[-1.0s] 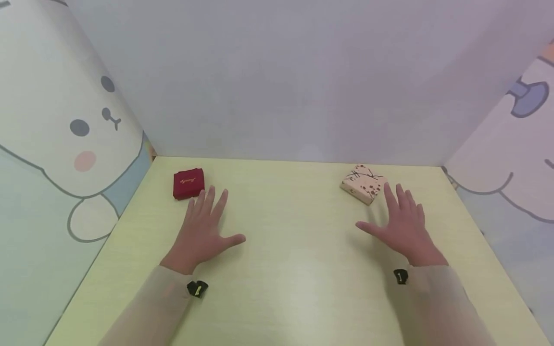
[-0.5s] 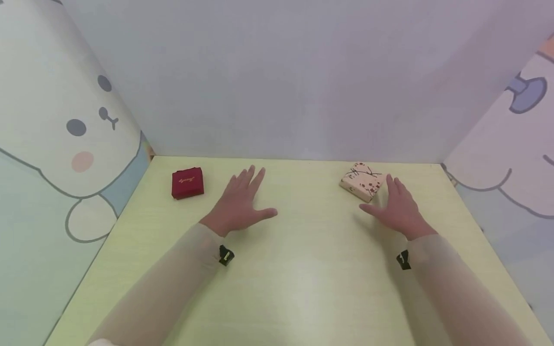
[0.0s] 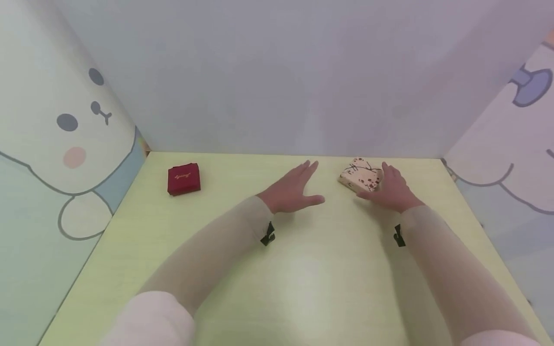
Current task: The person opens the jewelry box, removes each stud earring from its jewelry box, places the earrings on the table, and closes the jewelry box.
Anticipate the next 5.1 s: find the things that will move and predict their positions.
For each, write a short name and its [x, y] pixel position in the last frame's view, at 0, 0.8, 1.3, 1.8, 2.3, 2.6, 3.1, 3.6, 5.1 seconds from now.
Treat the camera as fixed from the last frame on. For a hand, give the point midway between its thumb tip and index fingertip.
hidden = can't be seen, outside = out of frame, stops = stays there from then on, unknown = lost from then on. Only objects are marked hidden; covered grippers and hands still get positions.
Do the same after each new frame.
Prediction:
pink floral jewelry box lid: [361, 176] [360, 176] [354, 174] [334, 182] [314, 193] [303, 201] [295, 209] [289, 218] [287, 215]
jewelry box base with black insert: [358, 185] [357, 184] [352, 182] [333, 189] [313, 199] [303, 207] [295, 214] [289, 222] [287, 220]
left hand: [321, 181] [341, 178] [337, 172] [321, 183] [298, 195] [289, 207] [281, 217] [277, 221] [277, 222]
right hand: [375, 177] [370, 180] [364, 178] [343, 188] [323, 197] [312, 204] [303, 213] [297, 220] [293, 218]

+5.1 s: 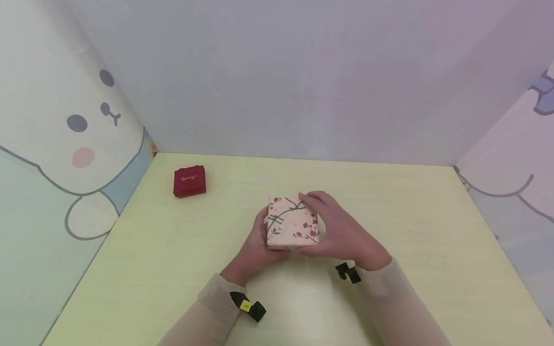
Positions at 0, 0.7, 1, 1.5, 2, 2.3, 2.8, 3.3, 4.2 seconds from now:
pink floral jewelry box lid: [293, 222] [299, 218] [304, 212] [332, 203] [351, 180] [346, 177] [334, 173] [327, 176] [328, 176]
right hand: [298, 225] [304, 221] [310, 217] [339, 206] [359, 185] [354, 181] [341, 174] [335, 176] [334, 176]

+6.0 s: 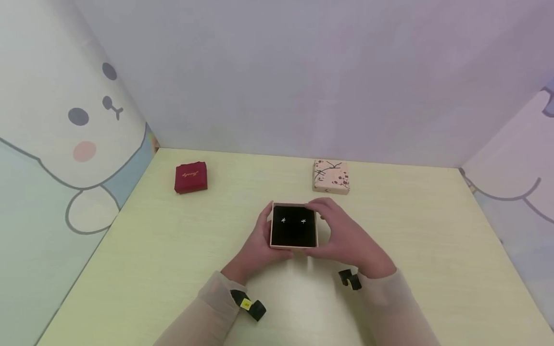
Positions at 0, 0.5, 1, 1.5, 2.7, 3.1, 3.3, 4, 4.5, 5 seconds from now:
small silver stud earring: [303, 221] [303, 222] [303, 223] [303, 223] [304, 223] [304, 225] [304, 226] [303, 224] [321, 207] [335, 200]
right hand: [304, 233] [305, 226] [304, 225] [305, 229] [304, 227] [305, 232] [306, 232] [306, 230] [325, 210] [339, 203]

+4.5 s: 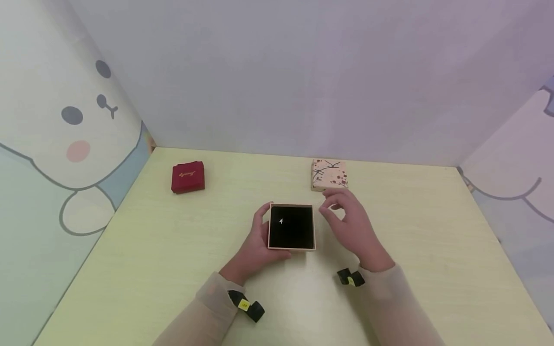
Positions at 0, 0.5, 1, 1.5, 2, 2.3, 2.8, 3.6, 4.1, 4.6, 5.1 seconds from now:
small silver stud earring: [320, 208] [334, 200] [334, 197] [336, 199] [335, 201] hidden hidden [336, 200] stops
right hand: [323, 210] [338, 203] [339, 198] [341, 202] [341, 203] [335, 199] [310, 198] [284, 222] [281, 224] stops

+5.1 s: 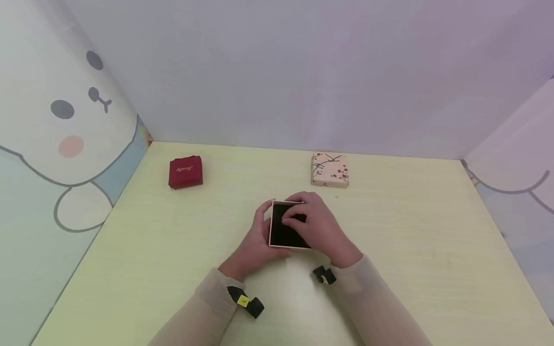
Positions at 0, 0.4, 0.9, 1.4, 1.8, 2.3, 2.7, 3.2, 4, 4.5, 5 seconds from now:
small silver stud earring: [283, 220] [284, 219] [286, 216] [295, 207] [307, 198] [326, 185] [325, 189] [321, 192] stops
right hand: [284, 224] [285, 224] [288, 220] [297, 211] [309, 200] [329, 187] [328, 190] [323, 193] [324, 195] [326, 190] [335, 179]

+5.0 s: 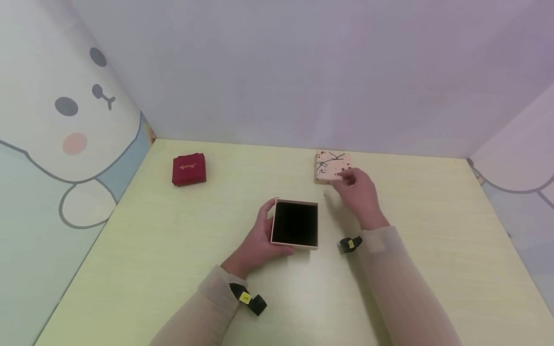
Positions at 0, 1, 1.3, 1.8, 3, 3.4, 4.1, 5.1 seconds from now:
pink floral jewelry box lid: [332, 166] [332, 166] [332, 166] [329, 166] [329, 165] [326, 172] [331, 178] [304, 203]
right hand: [339, 178] [337, 165] [335, 164] [330, 165] [330, 167] [327, 175] [330, 180] [304, 207]

